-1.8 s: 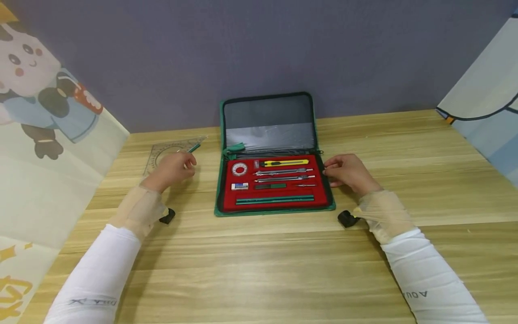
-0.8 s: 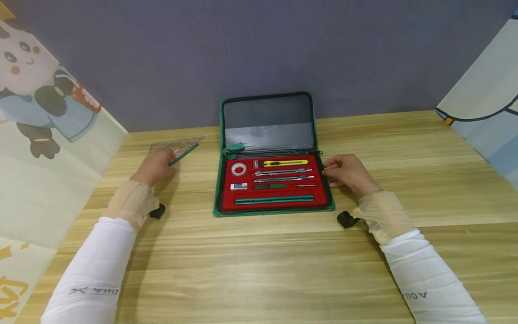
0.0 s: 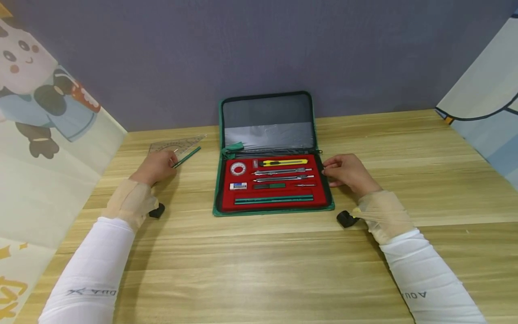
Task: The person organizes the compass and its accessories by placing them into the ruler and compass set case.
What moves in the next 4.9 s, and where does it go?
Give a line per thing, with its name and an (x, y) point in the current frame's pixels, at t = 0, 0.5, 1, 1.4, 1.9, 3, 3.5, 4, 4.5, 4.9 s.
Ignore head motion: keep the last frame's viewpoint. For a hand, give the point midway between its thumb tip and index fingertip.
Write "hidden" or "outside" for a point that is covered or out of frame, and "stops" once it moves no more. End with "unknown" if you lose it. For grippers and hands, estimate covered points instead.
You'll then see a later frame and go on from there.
green pencil: (184, 159) (190, 158) (205, 157) (222, 161) (240, 165) (273, 185) (278, 193) (280, 195) (279, 195) (274, 195)
left hand: (174, 167) (182, 166) (195, 165) (210, 168) (229, 171) (264, 189) (271, 195) (273, 198) (272, 197) (260, 189)

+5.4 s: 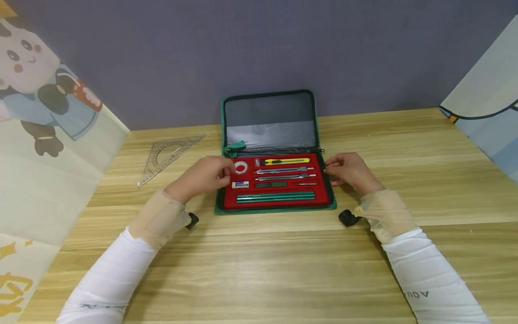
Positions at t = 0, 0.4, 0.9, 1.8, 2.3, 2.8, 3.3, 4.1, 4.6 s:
left hand: (233, 176) (205, 172) (173, 164) (156, 170) (156, 173) (157, 175) (153, 173) (153, 164) (146, 157)

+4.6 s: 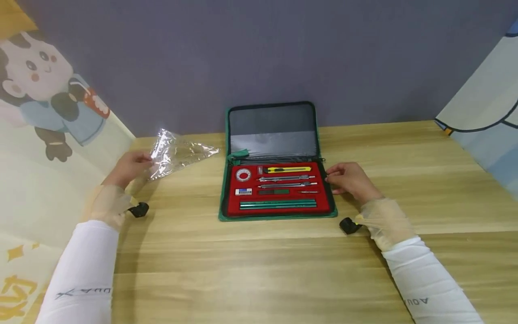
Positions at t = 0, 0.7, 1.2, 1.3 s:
clear plastic triangle ruler: (176, 153) (165, 148) (184, 133) hidden
left hand: (153, 162) (143, 158) (161, 145) unknown
right hand: (330, 177) (332, 173) (328, 146) unknown

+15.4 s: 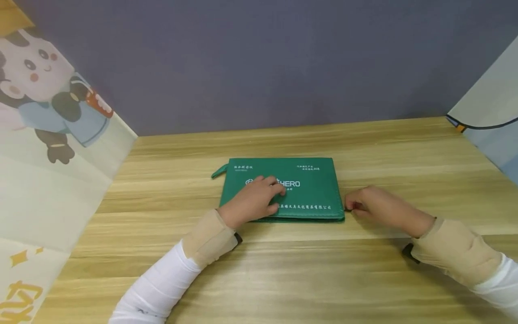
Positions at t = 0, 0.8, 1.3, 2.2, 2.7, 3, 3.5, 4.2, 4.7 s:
green zippered compass set case: (282, 189) (282, 189) (282, 189) (282, 188) (283, 189) (284, 190) (279, 186) (281, 186) (282, 176)
right hand: (356, 215) (336, 232) (305, 231) (254, 228) (236, 226) (234, 228) (256, 233) (327, 223) (345, 203)

